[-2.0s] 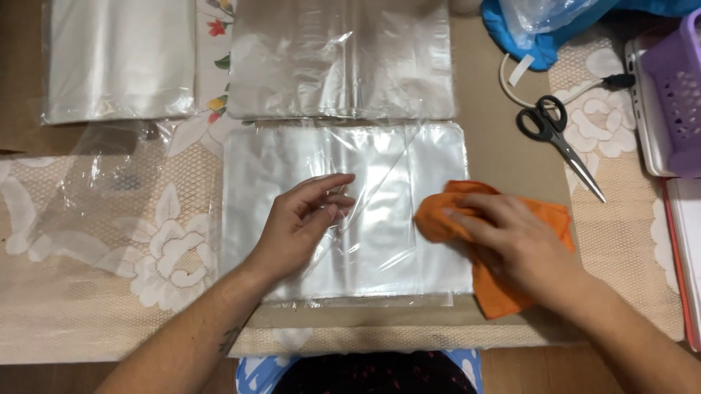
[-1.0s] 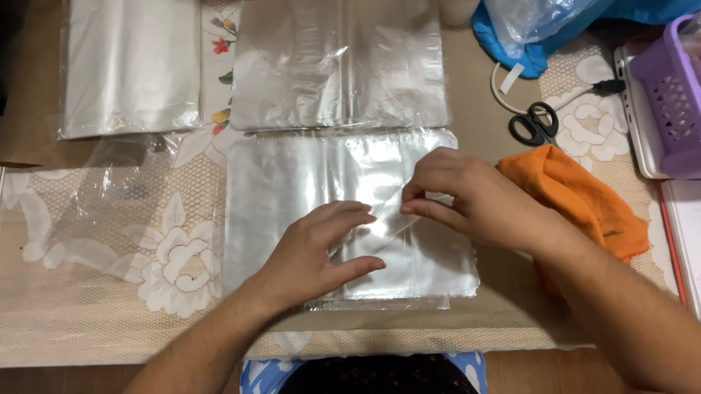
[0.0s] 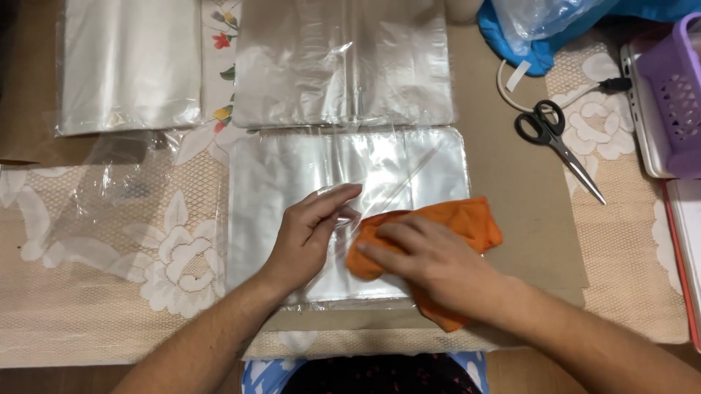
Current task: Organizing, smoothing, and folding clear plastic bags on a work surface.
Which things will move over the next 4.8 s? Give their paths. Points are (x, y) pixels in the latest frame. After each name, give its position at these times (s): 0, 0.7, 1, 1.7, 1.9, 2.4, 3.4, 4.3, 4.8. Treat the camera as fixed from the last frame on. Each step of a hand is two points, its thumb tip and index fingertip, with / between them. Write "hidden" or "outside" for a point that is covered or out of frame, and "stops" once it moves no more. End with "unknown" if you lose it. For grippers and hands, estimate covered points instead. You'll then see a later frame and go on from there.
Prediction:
orange cloth: (429, 250) (566, 221) (566, 221) (566, 221) (550, 230) (403, 236) (589, 223) (589, 223) (413, 249)
left hand: (335, 213)/(358, 189) (359, 224)/(364, 193) (374, 248)/(371, 219) (347, 212)/(349, 172) (348, 211)/(355, 185) (347, 211)/(354, 187) (351, 213)/(360, 196) (357, 221)/(357, 217) (334, 199)/(310, 145)
right hand: (398, 265)/(365, 244) (443, 282)/(428, 253) (426, 242)/(418, 236) (459, 257)/(446, 233) (497, 207)/(514, 163) (375, 277)/(347, 260) (440, 254)/(436, 245) (506, 191)/(529, 153) (381, 272)/(353, 256)

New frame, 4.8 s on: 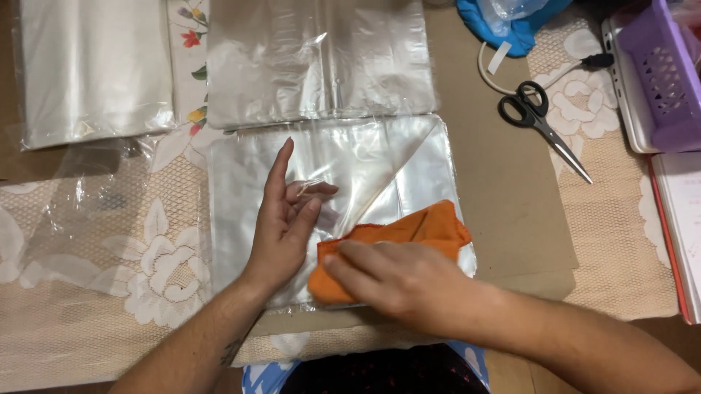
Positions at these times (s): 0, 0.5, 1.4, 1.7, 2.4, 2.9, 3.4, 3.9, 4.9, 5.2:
orange cloth: (396, 250) (531, 220) (538, 213) stops
left hand: (318, 199)/(290, 145) (320, 209)/(342, 197) (345, 216)/(353, 210) (356, 231)/(356, 215) (328, 204)/(319, 166) (326, 209)/(350, 202) (357, 234)/(356, 221) (338, 215)/(336, 197) (358, 238)/(355, 227) (360, 237)/(363, 229)
right hand: (369, 271)/(340, 257) (499, 180)/(504, 157) (432, 239)/(428, 229) (397, 176)/(408, 187) (443, 244)/(430, 222) (436, 246)/(429, 225) (416, 175)/(415, 184) (445, 249)/(420, 224) (414, 189)/(411, 198) (407, 177)/(407, 186)

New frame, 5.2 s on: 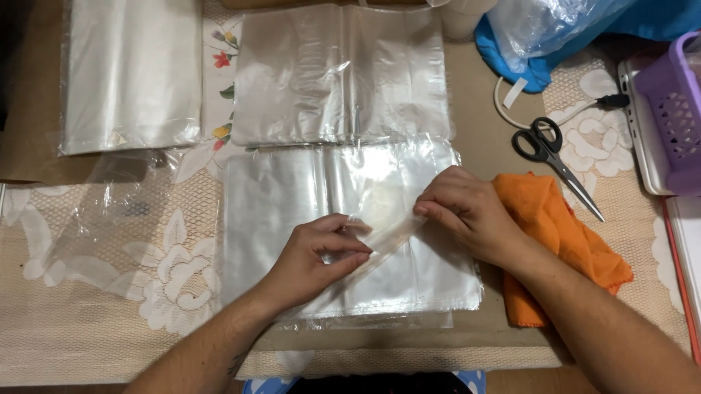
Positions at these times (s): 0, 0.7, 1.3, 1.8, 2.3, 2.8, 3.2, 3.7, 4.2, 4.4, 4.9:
left hand: (369, 261)/(371, 253) (356, 240)/(352, 237) (356, 237)/(353, 235) (350, 232)/(348, 222) (339, 227)/(357, 219) (340, 228)/(361, 220) (351, 238)/(363, 226) (363, 252)/(365, 236) (363, 253)/(362, 250) (351, 238)/(348, 209) (371, 272)/(371, 247)
right hand: (418, 205)/(417, 213) (437, 328)/(414, 287) (457, 377)/(460, 377) outside (455, 277)/(452, 274) (445, 281)/(443, 268) (438, 266)/(440, 266) (418, 241)/(415, 240) (442, 232)/(438, 219) (455, 284)/(432, 254) (418, 214)/(417, 219)

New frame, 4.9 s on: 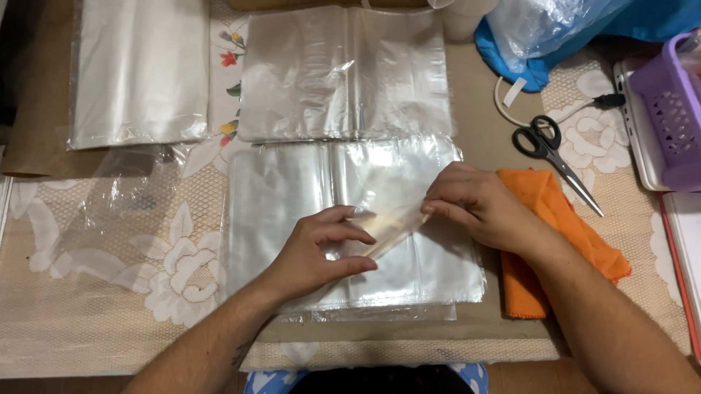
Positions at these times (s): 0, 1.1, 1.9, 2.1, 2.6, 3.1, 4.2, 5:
bunch of clear plastic sleeves: (348, 219) (347, 223) (350, 227) (353, 228) (364, 225) (379, 174) (349, 81) (345, 81)
left hand: (376, 265)/(375, 242) (359, 237)/(375, 233) (364, 276)/(397, 255) (382, 295)/(432, 294) (364, 183)/(375, 123) (256, 159)/(259, 153) (270, 75)/(234, 43) (390, 219)/(386, 156)
right hand: (422, 208)/(420, 214) (450, 272)/(442, 250) (469, 175)/(409, 219) (438, 183)/(416, 204) (465, 194)/(438, 193) (466, 144)/(461, 149) (426, 58)/(454, 27) (440, 105)/(460, 57)

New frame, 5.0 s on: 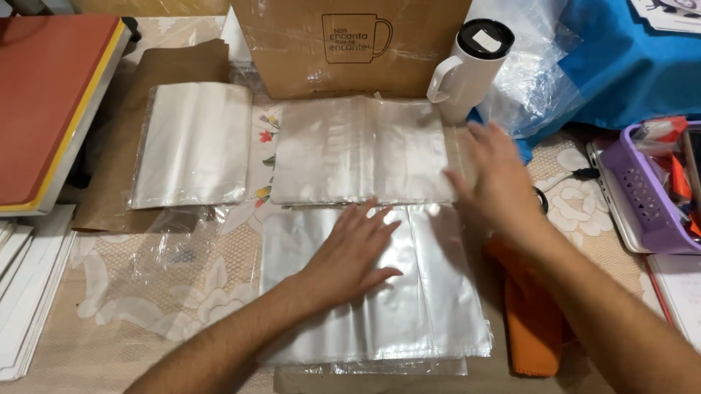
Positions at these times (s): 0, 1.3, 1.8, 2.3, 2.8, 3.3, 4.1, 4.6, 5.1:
clear plastic bag: hidden hidden hidden hidden (283, 226) (327, 141) (361, 277) (365, 277) (367, 277)
left hand: (401, 270)/(397, 215) (387, 273)/(386, 240) (388, 274)/(385, 237) (378, 198)/(292, 79) (280, 134)/(289, 150) (295, 83)/(288, 99) (272, 275)/(270, 278) stops

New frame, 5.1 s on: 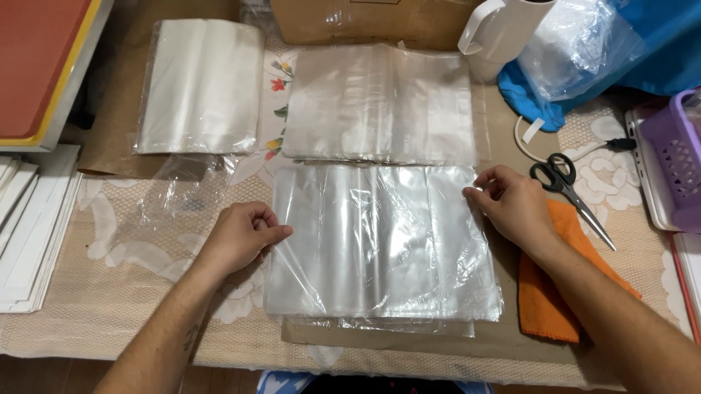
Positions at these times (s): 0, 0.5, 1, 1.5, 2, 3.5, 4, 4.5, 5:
crinkled clear plastic bag: (177, 206) (177, 206) (180, 214) (176, 223) (184, 230) (397, 123) (397, 165) (390, 137) (374, 151)
left hand: (285, 233)/(276, 236) (287, 234)/(278, 235) (213, 197)/(190, 174) (156, 214)/(159, 183) (163, 221)/(142, 200) (322, 154)/(308, 84) (332, 203)/(369, 102) (279, 162)/(242, 106) (282, 220)/(239, 141)
right hand: (470, 192)/(477, 186) (470, 193)/(476, 189) (476, 177)/(485, 173) (459, 175)/(459, 171) (414, 185)/(412, 170) (454, 117)/(465, 114) (475, 117)/(495, 118) (497, 95)/(508, 106) (487, 91)/(478, 93)

